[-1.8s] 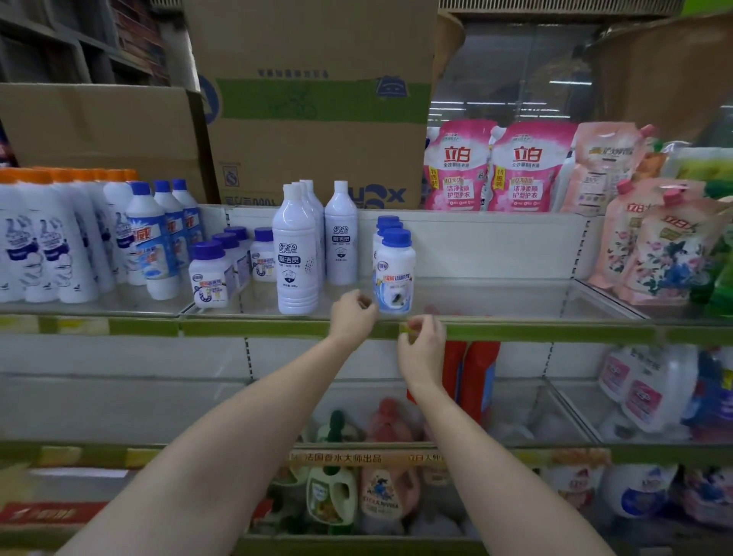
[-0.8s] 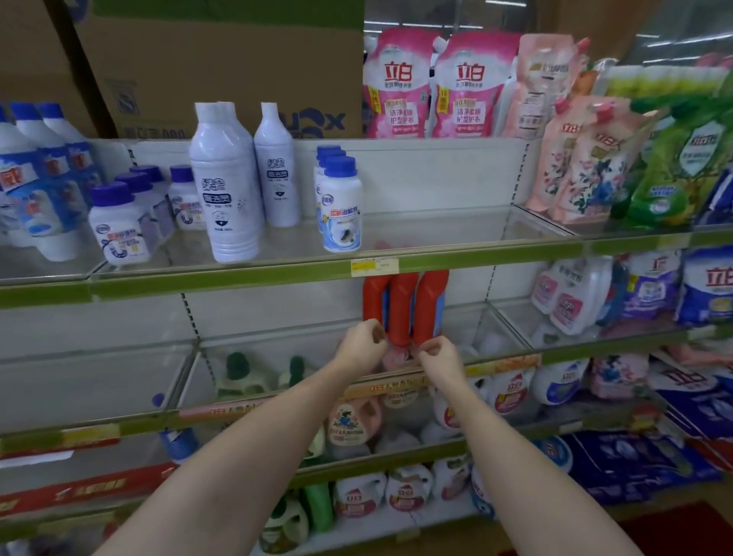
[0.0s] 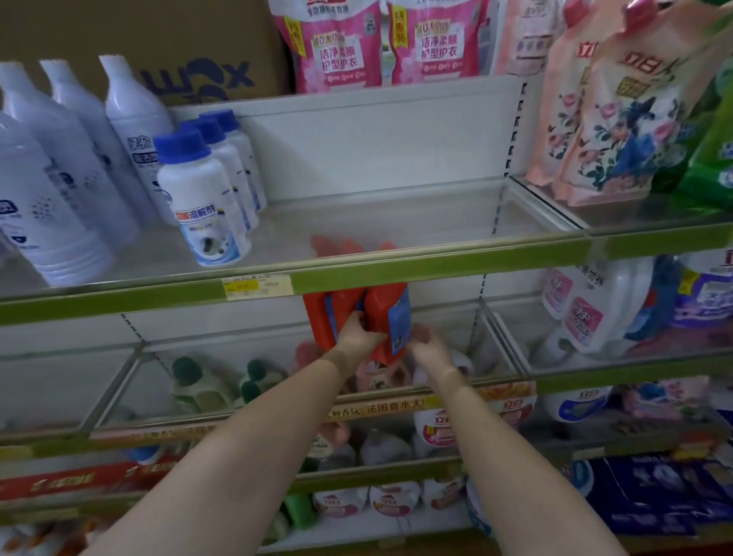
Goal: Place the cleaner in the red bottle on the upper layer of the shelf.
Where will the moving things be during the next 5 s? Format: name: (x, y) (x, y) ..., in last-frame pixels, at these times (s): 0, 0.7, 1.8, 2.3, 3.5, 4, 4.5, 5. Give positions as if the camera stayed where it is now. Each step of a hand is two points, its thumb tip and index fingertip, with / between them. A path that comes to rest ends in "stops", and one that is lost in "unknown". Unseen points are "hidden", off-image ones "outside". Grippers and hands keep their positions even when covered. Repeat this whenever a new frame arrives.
red cleaner bottle with blue label: (388, 315) (392, 319) (318, 357) (284, 459) outside outside outside outside
left hand: (386, 337)/(370, 319) (404, 327)/(377, 316) (323, 361)/(310, 344) (291, 428)/(291, 431) (209, 470)/(212, 485) (177, 482)/(167, 491) (163, 485)/(151, 492) (159, 485)/(150, 497)
right hand: (402, 337)/(403, 334) (401, 344)/(404, 338) (360, 374)/(359, 365) (332, 414)/(315, 444) (187, 536)/outside outside outside outside

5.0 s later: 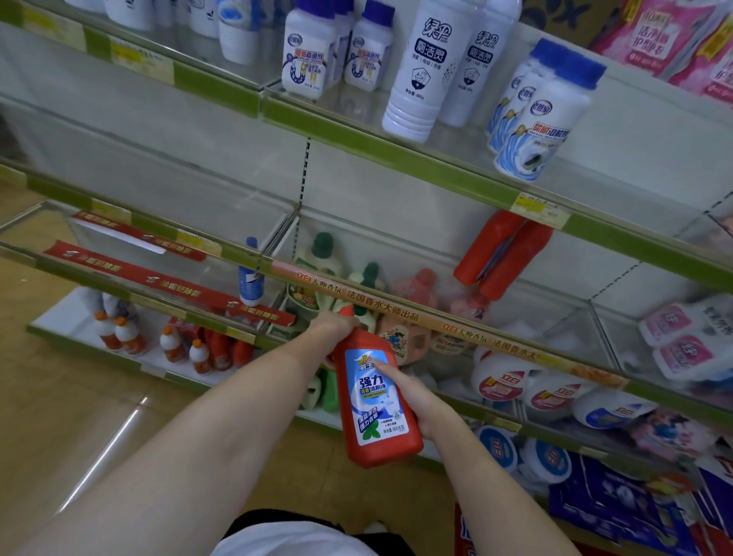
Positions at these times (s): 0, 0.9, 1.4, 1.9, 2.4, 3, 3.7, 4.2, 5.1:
red cleaner bottle with blue label: (374, 394) (363, 359) (391, 342) (492, 270) (677, 164) (682, 137) (627, 123) (613, 113) (622, 104)
left hand: (363, 322)/(338, 327) (384, 298)/(370, 296) (427, 286)/(415, 283) (601, 195)/(556, 182) outside outside (710, 14)/(693, 11) (687, 16)/(673, 13) (640, 143)/(630, 147)
right hand: (370, 367)/(367, 386) (358, 371)/(379, 352) (388, 358)/(400, 335) (507, 290)/(499, 274) (639, 224)/(680, 187) (679, 167)/(666, 141) (644, 127)/(642, 120) (599, 143)/(612, 140) (641, 164)/(640, 170)

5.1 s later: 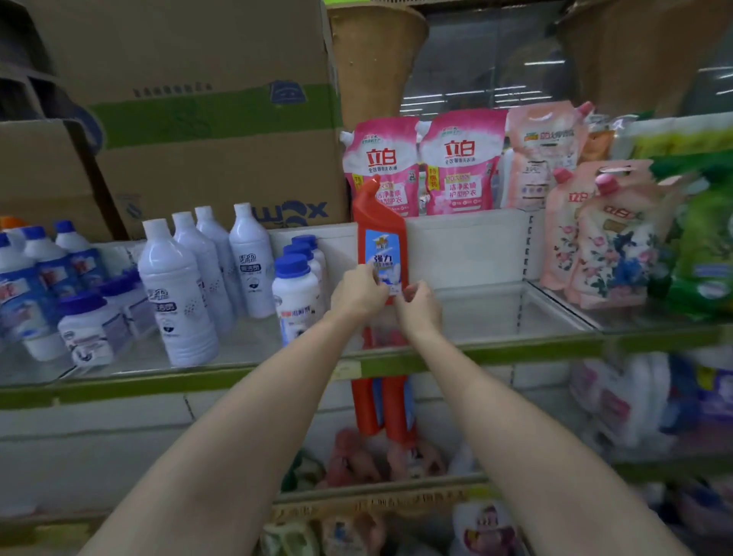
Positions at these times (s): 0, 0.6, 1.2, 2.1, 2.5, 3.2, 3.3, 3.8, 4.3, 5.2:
red cleaner bottle with blue label: (399, 404) (399, 404) (399, 404) (401, 409) (407, 407) (388, 424) (388, 424) (369, 439) outside outside
left hand: (377, 285)/(377, 288) (337, 437)/(345, 443) (382, 415)/(383, 414) (411, 432)/(389, 411) (383, 428)/(386, 423) (395, 434)/(379, 413) (399, 432)/(378, 414) (377, 453)/(355, 432) (308, 544)/(291, 554) outside
right hand: (398, 294)/(405, 296) (409, 445)/(410, 448) (417, 421)/(419, 418) (415, 436)/(420, 422) (392, 437)/(415, 415) (403, 468)/(398, 440) (407, 466)/(398, 439) (389, 461)/(386, 444) outside outside

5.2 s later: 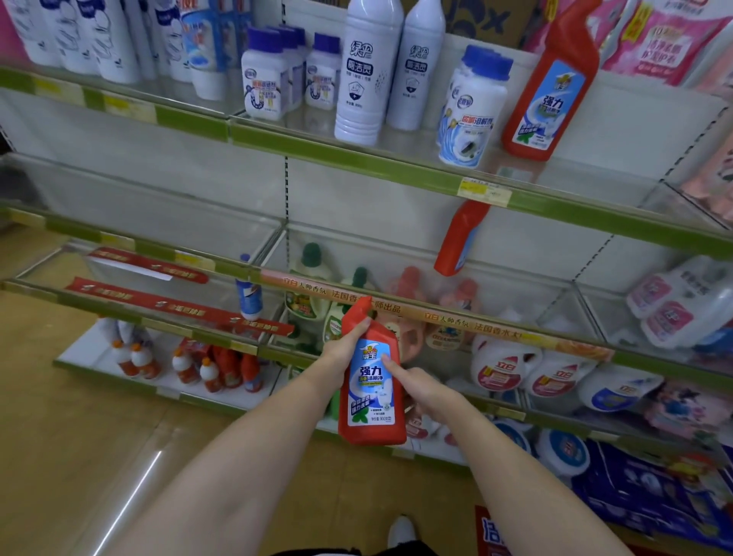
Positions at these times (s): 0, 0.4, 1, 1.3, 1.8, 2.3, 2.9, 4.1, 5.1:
red cleaner bottle with blue label: (372, 381) (376, 360) (404, 240) (474, 146) (582, 95) (568, 105) (556, 101) stops
left hand: (376, 323)/(365, 345) (384, 306)/(373, 325) (421, 176)/(403, 200) (520, 55)/(475, 93) (634, 36)/(576, 14) (588, 73)/(571, 64) (572, 69)/(550, 68) (516, 157)/(514, 163) (445, 248)/(443, 251)
right hand: (378, 355)/(379, 388) (386, 334)/(379, 366) (424, 217)/(408, 237) (509, 123)/(476, 150) (628, 71)/(591, 104) (600, 88)/(576, 112) (590, 93)/(567, 118) (561, 167)/(556, 173) (478, 265)/(482, 267)

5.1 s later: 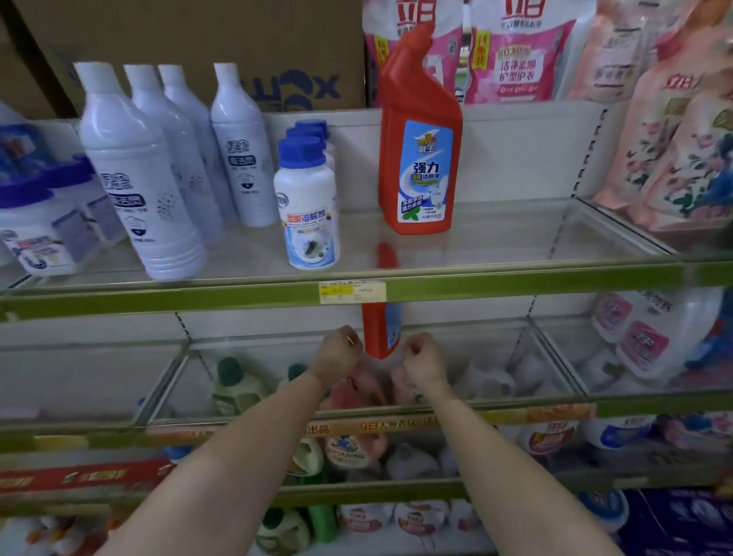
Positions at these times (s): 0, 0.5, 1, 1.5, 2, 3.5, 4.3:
red cleaner bottle with blue label: (381, 315) (381, 315) (397, 326) (379, 346) (350, 367) (271, 494) (311, 336)
left hand: (357, 341)/(357, 344) (375, 338)/(360, 318) (357, 350)/(368, 344) (360, 364)/(355, 348) (349, 374)/(335, 369) (268, 435)/(273, 449) (334, 295)/(300, 281)
right hand: (402, 349)/(406, 352) (406, 340)/(403, 340) (388, 338)/(409, 320) (392, 372)/(388, 351) (365, 404)/(367, 368) (255, 495)/(288, 470) (324, 319)/(339, 317)

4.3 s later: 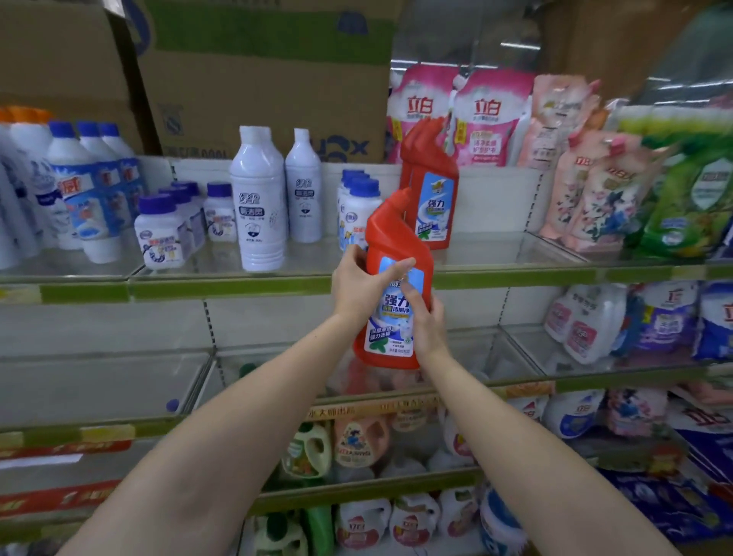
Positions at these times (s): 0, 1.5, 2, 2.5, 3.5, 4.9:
red cleaner bottle with blue label: (393, 292) (451, 190) (454, 191) (449, 196) (364, 196) hidden
left hand: (415, 262)/(382, 261) (455, 182)/(428, 185) (453, 184)/(428, 186) (434, 198)/(424, 204) (59, 267)/(64, 274) outside
right hand: (398, 284)/(399, 288) (462, 197)/(456, 199) (461, 196)/(455, 198) (447, 209)/(454, 211) (131, 253)/(125, 257) outside/(10, 218)

